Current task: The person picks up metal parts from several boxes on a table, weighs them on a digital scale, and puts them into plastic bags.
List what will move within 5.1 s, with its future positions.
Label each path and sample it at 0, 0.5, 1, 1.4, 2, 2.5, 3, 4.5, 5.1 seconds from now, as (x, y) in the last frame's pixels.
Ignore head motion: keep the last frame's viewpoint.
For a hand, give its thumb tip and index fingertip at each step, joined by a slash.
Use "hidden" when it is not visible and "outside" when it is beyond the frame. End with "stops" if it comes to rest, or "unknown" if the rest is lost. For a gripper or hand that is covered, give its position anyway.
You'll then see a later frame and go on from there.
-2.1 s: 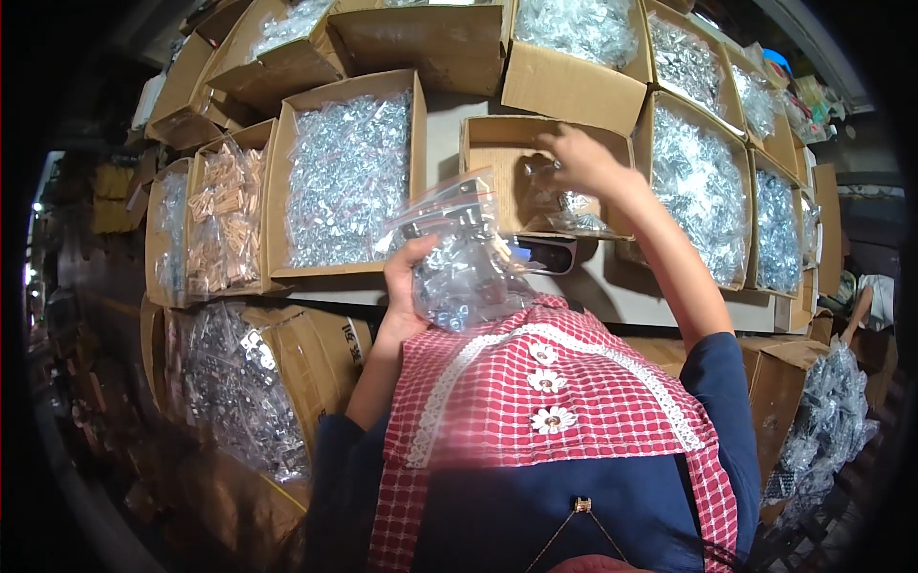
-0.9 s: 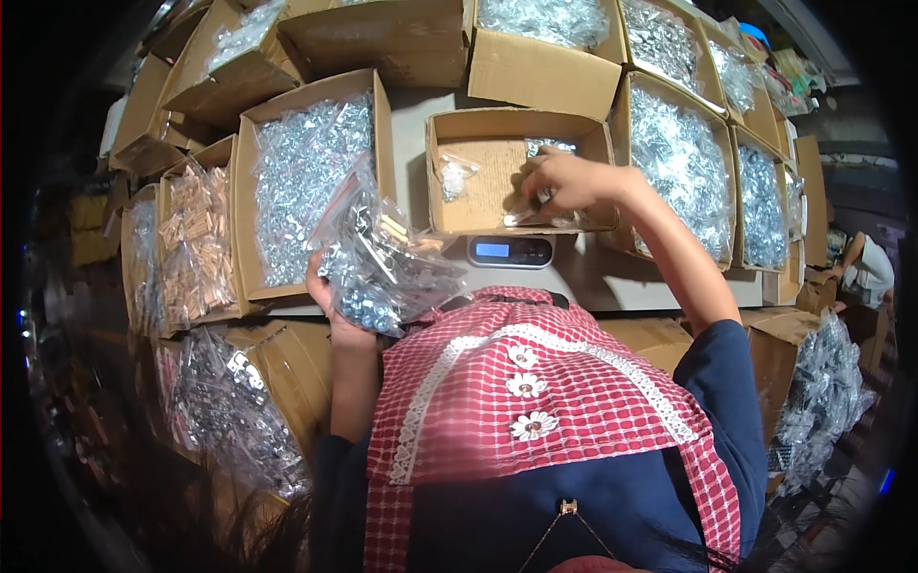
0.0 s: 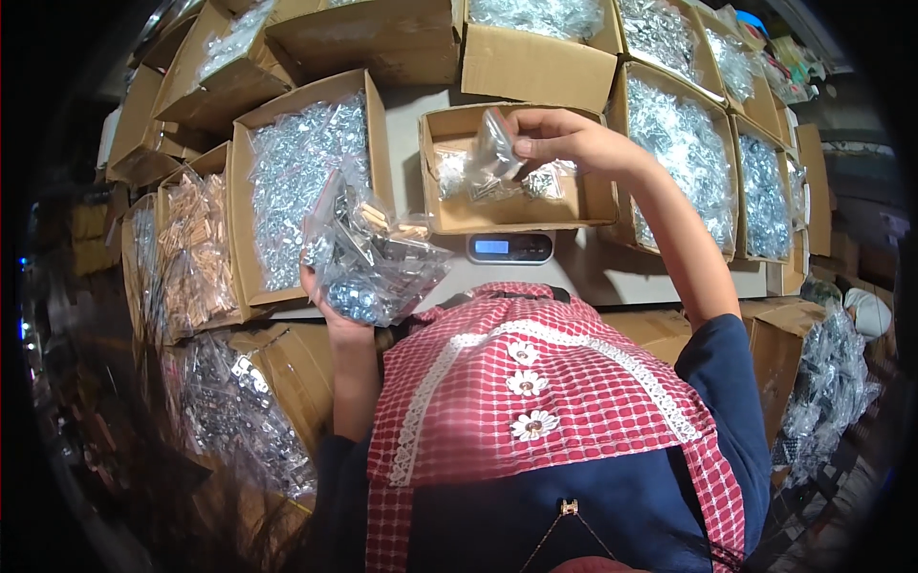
shallow cardboard tray: (516, 169) (516, 169) (516, 169) (516, 169) (516, 169) (516, 169) (504, 200) (813, 113) (841, 133)
bunch of clear bags of hinges, dowels and fittings: (367, 251) (368, 251) (374, 243) (499, 133) (510, 171) (510, 171) (515, 202) (786, 114) (790, 115)
left hand: (305, 251)/(337, 218) (304, 259)/(334, 223) (304, 237)/(342, 201) (510, 161)/(503, 115) (387, 161)/(383, 139) (426, 183)/(396, 155) (406, 269)/(406, 231) (387, 204)/(357, 190) (401, 190)/(372, 180)
right hand: (517, 149)/(505, 150) (541, 213)/(522, 207) (548, 195)/(532, 189) (652, 201)/(639, 190) (677, 237)/(671, 221) (679, 231)/(674, 209) (621, 254)/(607, 217) (803, 123)/(823, 134) (835, 144)/(850, 157)

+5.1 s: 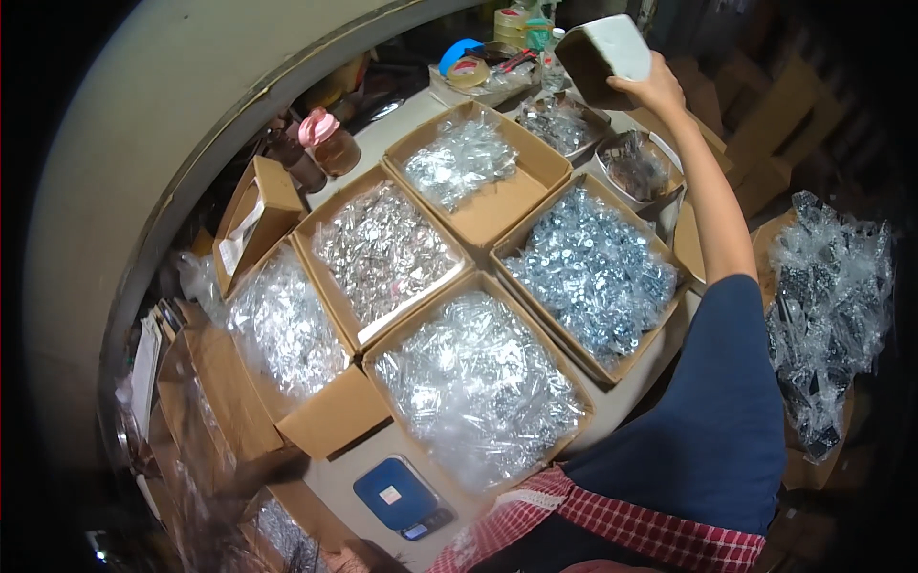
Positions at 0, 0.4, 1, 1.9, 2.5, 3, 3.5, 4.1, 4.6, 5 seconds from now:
shallow cardboard tray: (602, 62) (416, 283) (370, 494) (381, 496) stops
bunch of small bags with metal rings and white parts: hidden hidden hidden (187, 469) (155, 486) (154, 497) (167, 521) (194, 450) (173, 464) (214, 392)
left hand: (347, 518)/(331, 517) (335, 533)/(317, 538) outside (188, 477)/(184, 470) (144, 491)/(144, 484) (140, 500)/(143, 491) (147, 524)/(156, 525) (199, 457)/(191, 453) (159, 450)/(164, 456) (211, 406)/(209, 394)
right hand: (614, 79)/(640, 59) (569, 203)/(537, 198) (417, 459)/(429, 437) (560, 393)/(558, 379) (545, 404)/(544, 391) (529, 419)/(529, 406) (522, 426)/(524, 411) (510, 438)/(512, 421) stops

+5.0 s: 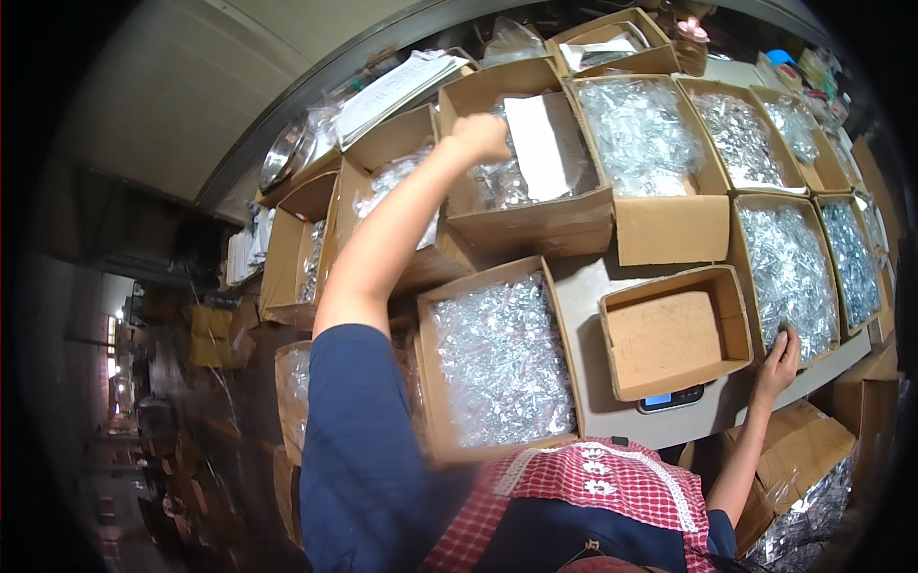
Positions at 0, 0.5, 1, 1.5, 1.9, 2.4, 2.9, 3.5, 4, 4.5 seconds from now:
bunch of small bags with metal rings and white parts: (495, 148) (475, 141) (474, 138) (624, 338) (649, 352) stops
bunch of small bags of silver screws and fittings: hidden hidden hidden hidden (613, 159) (714, 114) (732, 120) (771, 122) (735, 254) (665, 345)
left hand: (496, 153)/(492, 144) (487, 140)/(481, 142) (484, 131)/(484, 136) (675, 323)/(656, 326) (608, 170)/(607, 163) (706, 124)/(701, 114) (726, 107)/(727, 115) (766, 120)/(760, 117) (731, 232)/(721, 236) (669, 327)/(666, 293)
right hand: (785, 336)/(786, 327) (782, 335)/(785, 326) (775, 332)/(778, 320) (780, 333)/(783, 319) (825, 325)/(825, 317) (818, 334)/(819, 322) (817, 335)/(819, 321) (814, 339)/(815, 327) (858, 304)/(858, 296) (848, 219)/(842, 200)

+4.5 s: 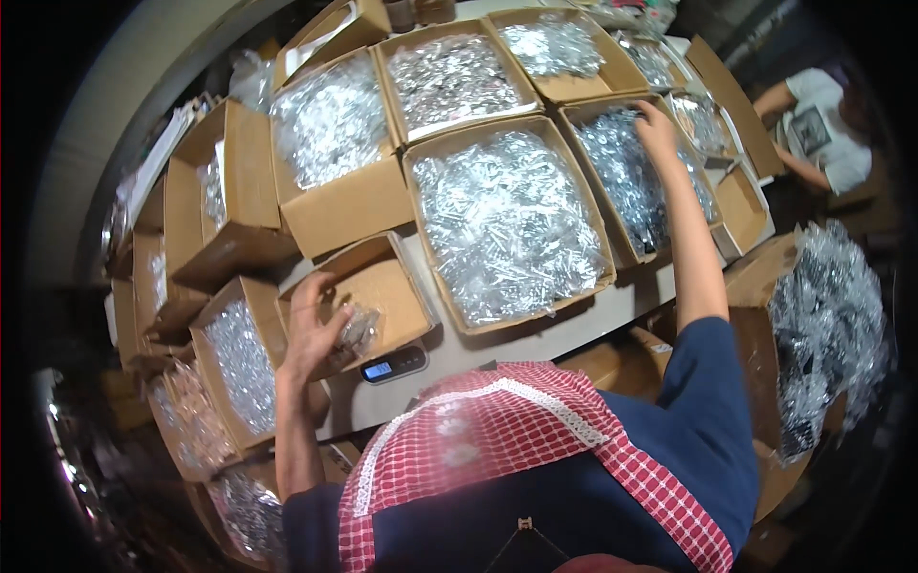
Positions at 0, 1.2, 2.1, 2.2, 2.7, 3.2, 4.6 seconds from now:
small bag of bluish metal fittings: (635, 117) (368, 340) stops
bunch of small bags of wooden dowels and screws: hidden hidden (240, 341) (235, 344) (200, 380) (152, 428) (158, 435)
left hand: (344, 311)/(331, 281) (257, 328)/(249, 329) (234, 325)/(238, 326) (223, 333)/(226, 334) (212, 378)/(195, 377) (142, 430)/(142, 426) (140, 422)/(148, 428)
right hand: (639, 122)/(630, 103) (366, 264)/(368, 259) (478, 246)/(472, 233) (477, 244)/(474, 232) (482, 237)/(481, 225) (509, 228)/(504, 219) (504, 226)/(500, 215)

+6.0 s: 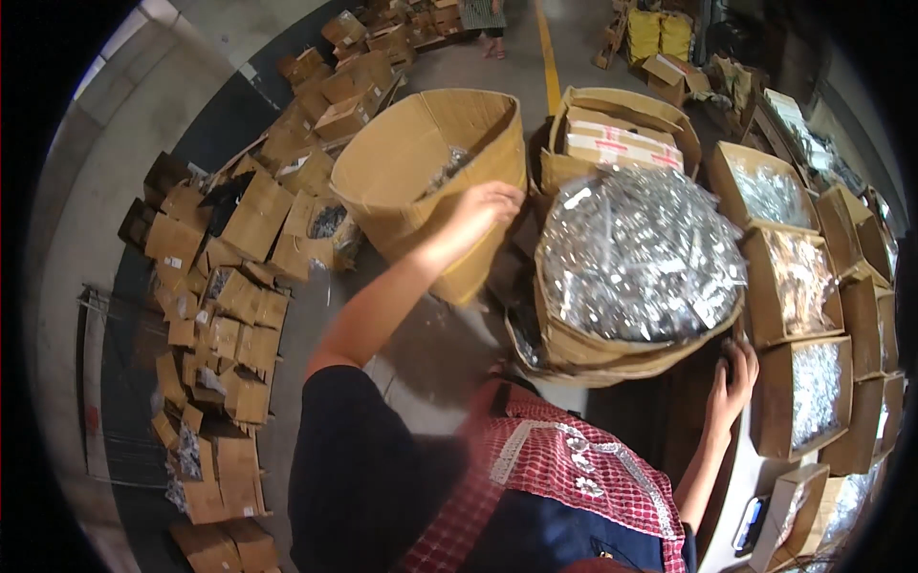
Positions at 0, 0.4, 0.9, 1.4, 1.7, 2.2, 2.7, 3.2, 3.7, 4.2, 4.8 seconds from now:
clear zip bag of metal plates: hidden hidden (466, 173) (464, 183) (479, 189) (455, 165) (513, 166) (692, 352) (696, 435) (750, 561) (757, 479)
clear zip bag of metal hinges: hidden hidden hidden hidden hidden hidden (612, 229) (752, 409) (712, 447) (761, 563) (761, 485)
left hand: (510, 206)/(519, 195) (441, 146)/(435, 137) (465, 177)/(460, 159) (457, 180)/(460, 175) (467, 187)/(468, 188) (445, 141)/(448, 141) (514, 129)/(514, 130) (714, 327)/(757, 316) (696, 429)/(729, 426) (738, 422)/(750, 425) (719, 388)/(731, 388)
right hand: (725, 364)/(733, 346) (662, 240)/(703, 232) (683, 250)/(712, 240) unknown

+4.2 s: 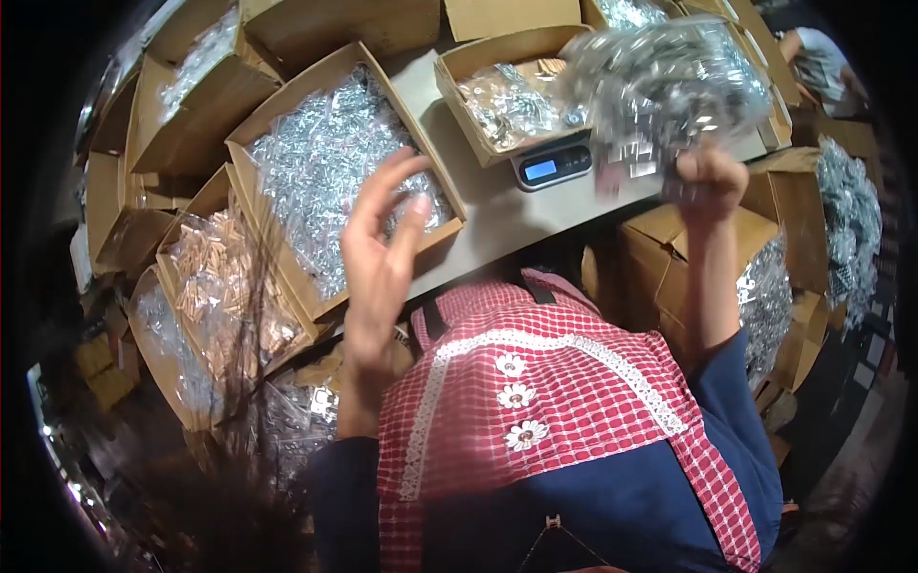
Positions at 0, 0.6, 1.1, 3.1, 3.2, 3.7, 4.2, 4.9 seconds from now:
shallow cardboard tray: (519, 93) (519, 93) (519, 93) hidden hidden (777, 40) (770, 31) (798, 37)
clear zip bag of metal plates: (663, 107) (516, 113) (516, 113) (811, 46) (813, 50) (752, 45) (741, 43) (740, 42)
clear zip bag of metal hinges: (671, 89) (526, 105) (526, 105) (817, 50) (817, 53) (755, 45) (744, 45) (742, 44)
left hand: (424, 202)/(427, 168) (393, 217)/(389, 196) (395, 220)/(403, 207) (359, 93)/(337, 73) (361, 119)/(339, 102) (345, 177)/(317, 162) (340, 197)/(312, 184) (350, 194)/(319, 193)
right hand: (690, 163)/(658, 111) (655, 187)/(659, 162) (618, 221)/(622, 202) (813, 103)/(791, 87) (814, 89)/(806, 90) (760, 66)/(790, 82) (755, 69)/(775, 59) (805, 85)/(804, 87)

